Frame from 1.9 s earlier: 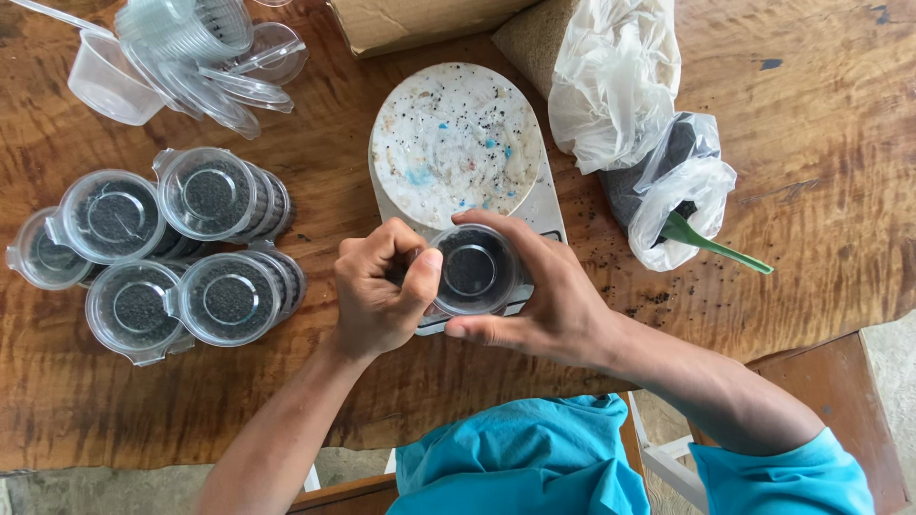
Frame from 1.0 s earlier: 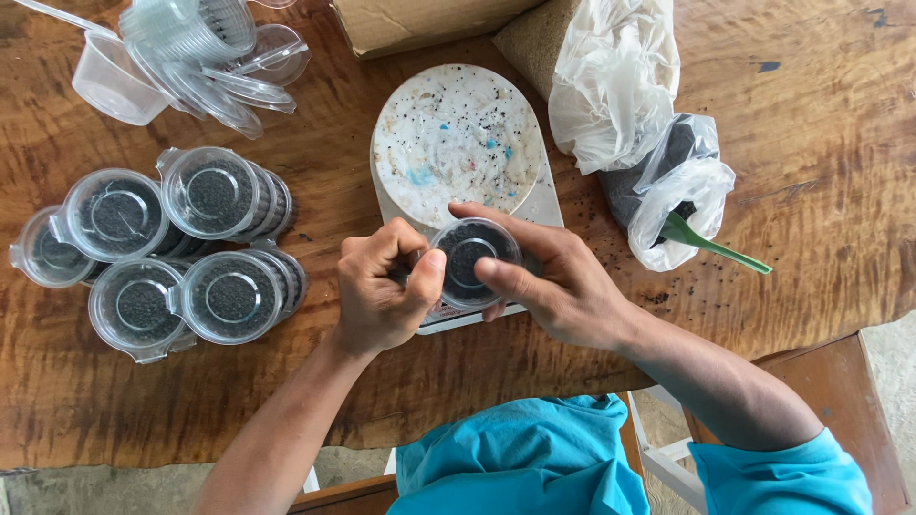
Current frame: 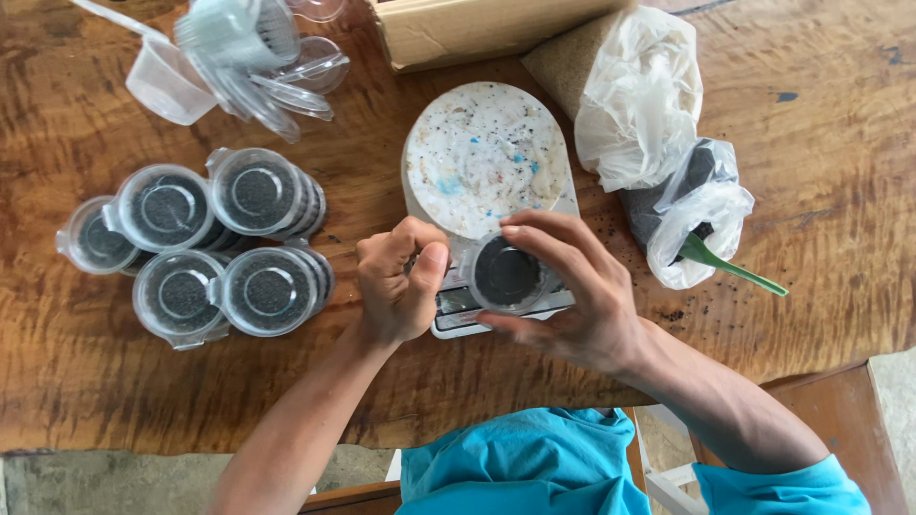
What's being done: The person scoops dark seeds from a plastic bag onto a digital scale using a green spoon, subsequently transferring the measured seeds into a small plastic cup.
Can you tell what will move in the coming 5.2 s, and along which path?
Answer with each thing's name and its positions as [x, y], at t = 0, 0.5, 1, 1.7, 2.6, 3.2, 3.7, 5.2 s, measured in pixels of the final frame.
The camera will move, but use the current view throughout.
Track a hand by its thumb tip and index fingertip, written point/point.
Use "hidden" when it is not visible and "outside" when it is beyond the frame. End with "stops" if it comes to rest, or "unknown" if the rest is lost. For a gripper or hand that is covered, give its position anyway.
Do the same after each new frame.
lidded plastic cup full of dark seeds: [507, 273] [479, 259] [148, 221] [26, 240] [65, 230] stops
stack of empty clear lidded cups: [233, 47] [233, 47] [233, 47] [233, 47] [233, 47] [233, 47] [216, 38] [237, 64]
left hand: [434, 245]/[442, 266] [397, 251]/[425, 244] [355, 242]/[386, 196] [399, 202]/[420, 194] [397, 205]/[416, 202] [384, 197]/[406, 197] [388, 194]/[404, 191] [383, 195]/[396, 201]
right hand: [481, 321]/[511, 232] [445, 315]/[472, 218] [116, 321]/[77, 159] [45, 297]/outside outside/[220, 8] [277, 55]/[253, 63] [242, 49]/[273, 58] [282, 60]/[308, 65]

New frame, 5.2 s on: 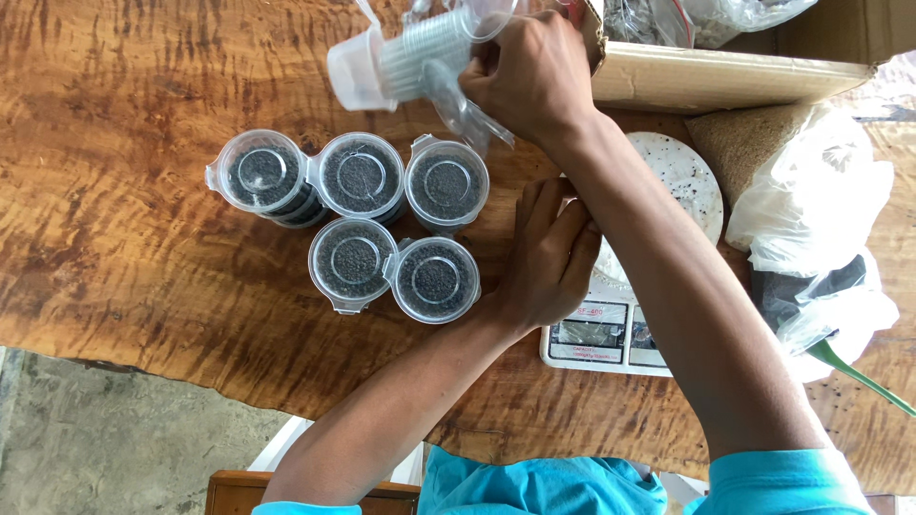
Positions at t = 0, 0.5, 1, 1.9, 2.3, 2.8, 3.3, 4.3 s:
clear plastic cup with open hinged lid: hidden hidden hidden [543, 72] [649, 147] [663, 230] [673, 231] [673, 231]
green plastic spoon: [854, 375] [854, 375] [854, 375] [854, 375] [854, 375] [854, 375] [854, 375] [804, 373]
left hand: [591, 223]/[594, 230] [592, 226]/[594, 236] [594, 225]/[594, 238] [596, 224]/[608, 233] [598, 228]/[595, 189] [621, 251]/[627, 167] [638, 256]/[637, 168] [646, 255]/[644, 167]
right hand: [487, 65]/[511, 76] [498, 78]/[515, 81] [490, 75]/[506, 59] [541, 92]/[540, 92] [652, 182]/[647, 180] [712, 281]/[707, 272] [868, 399]/outside [799, 348]/[800, 344]

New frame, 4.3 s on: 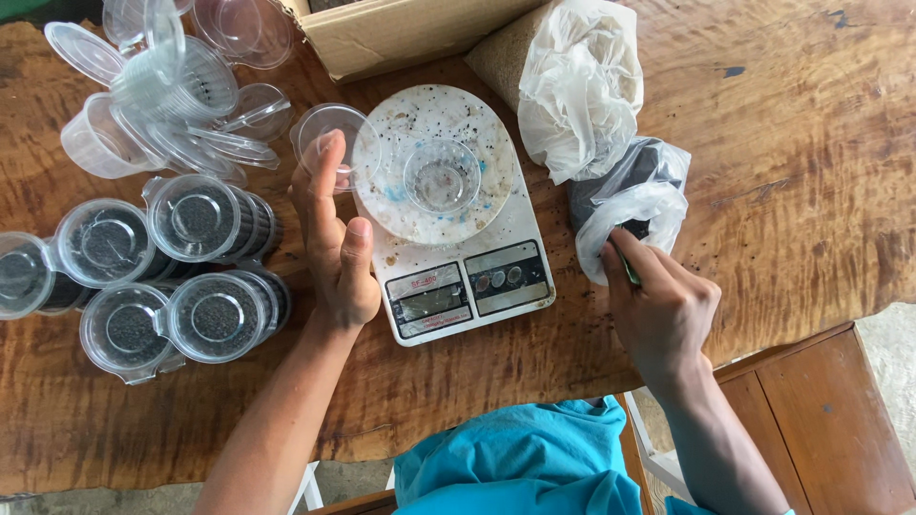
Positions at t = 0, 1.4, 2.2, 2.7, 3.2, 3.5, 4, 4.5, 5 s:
green plastic spoon: [627, 265] [679, 265] [689, 282] [559, 254] [502, 206] [752, 110] [691, 142] [741, 153] [779, 176]
plastic bag of dark seeds: [630, 205] [630, 205] [630, 205] [630, 205] [630, 205] [630, 205] [633, 205] [658, 213] [684, 212]
left hand: [360, 224]/[334, 137] [357, 228]/[338, 146] [355, 229]/[337, 148] [350, 233]/[331, 150] [349, 229]/[340, 153] [353, 227]/[351, 154] [352, 227]/[348, 155] [350, 228]/[343, 153] [344, 228]/[337, 154]
right hand: [609, 245]/[610, 239] [653, 249]/[656, 254] [671, 273]/[670, 265] [535, 249]/[532, 236] [495, 207]/[477, 189] [729, 110]/[695, 110] [628, 233]/[660, 132] [669, 213]/[705, 168] [715, 206]/[745, 185]

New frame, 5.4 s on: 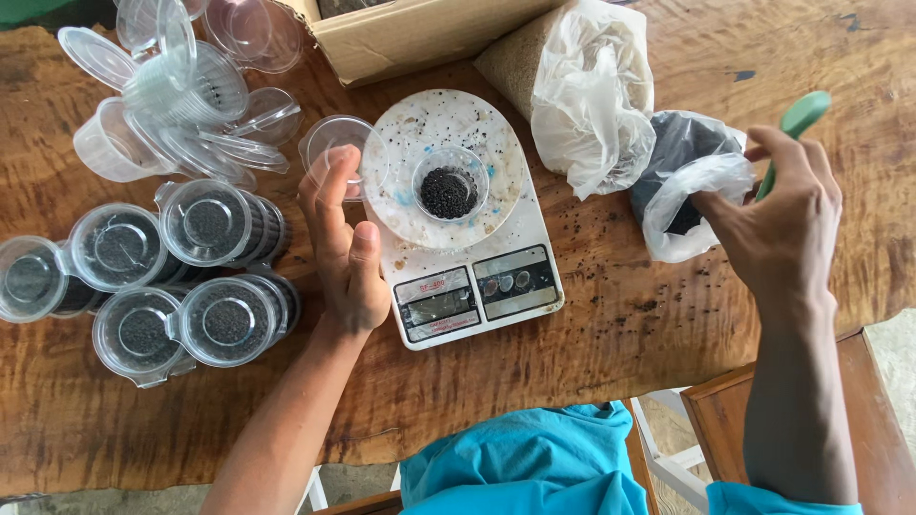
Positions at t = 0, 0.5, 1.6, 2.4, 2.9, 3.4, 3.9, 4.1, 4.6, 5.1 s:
green plastic spoon: [784, 140] [800, 257] [721, 248] [719, 237] [728, 249] [740, 287] [563, 252] [518, 218] [484, 196] [626, 225]
left hand: [361, 231]/[351, 156] [363, 230]/[352, 154] [362, 232]/[350, 155] [363, 231]/[350, 155] [363, 231]/[350, 154] [364, 229]/[351, 156] [355, 220]/[343, 156] [345, 215]/[332, 154] [315, 209]/[270, 150] [299, 200]/[313, 213]
right hand: [697, 184]/[752, 136] [769, 260]/[760, 223] [695, 249]/[707, 243] [698, 218]/[702, 215] [708, 233]/[710, 233] [713, 272]/[719, 267] [541, 249]/[544, 245] [500, 220]/[503, 214] [488, 205]/[478, 202] [613, 220]/[615, 214]

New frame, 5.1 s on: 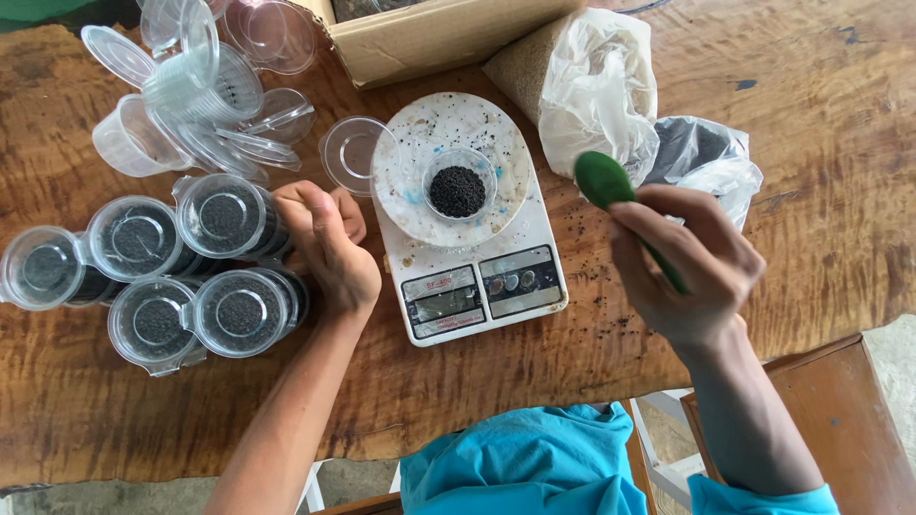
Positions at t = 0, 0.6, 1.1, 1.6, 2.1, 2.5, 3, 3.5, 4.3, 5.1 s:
green plastic spoon: [630, 222] [738, 267] [732, 240] [725, 235] [733, 257] [737, 276] [557, 232] [496, 192] [744, 268] [694, 215]
left hand: [314, 193]/[325, 208] [344, 203]/[302, 151] [375, 206]/[344, 145] [379, 210]/[351, 144] [378, 209]/[347, 143] [374, 208]/[348, 143] [369, 209]/[346, 145] [369, 209]/[347, 146] stops
right hand: [617, 217]/[618, 211] [725, 259]/[725, 256] [716, 234]/[717, 233] [708, 218]/[708, 216] [721, 246]/[719, 243] [719, 263]/[720, 262] [540, 229]/[540, 226] [507, 206]/[487, 201] [735, 261]/[722, 257] [677, 202]/[675, 193]

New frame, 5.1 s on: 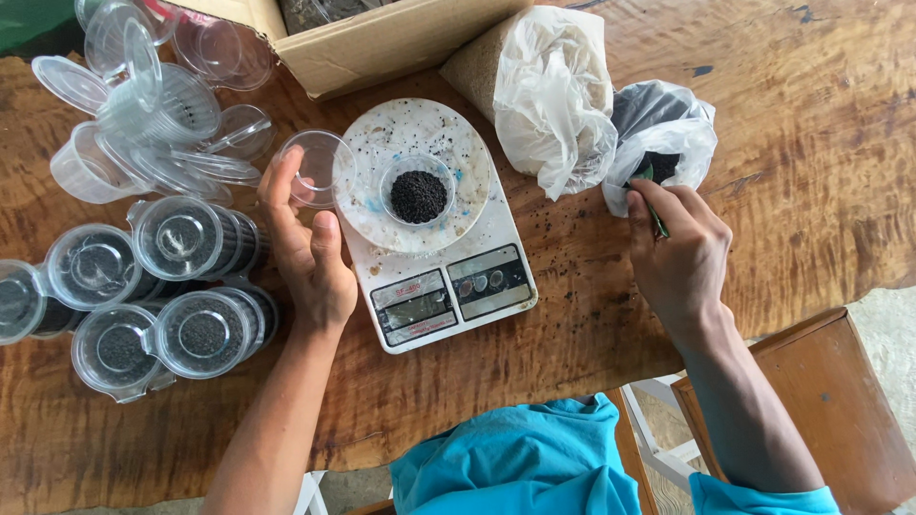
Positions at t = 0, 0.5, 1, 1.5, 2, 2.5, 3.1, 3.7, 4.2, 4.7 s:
green plastic spoon: [651, 205] [669, 218] [669, 249] [482, 230] [452, 214] [702, 201] [683, 193] [677, 193] [677, 214] [693, 254]
right hand: [634, 193]/[632, 184] [658, 210]/[654, 201] [660, 244]/[653, 233] [476, 231]/[466, 220] [460, 220]/[438, 210] [691, 208]/[680, 194] [675, 191]/[664, 187] [659, 183]/[656, 173] [666, 209]/[661, 198] [681, 249]/[674, 238]

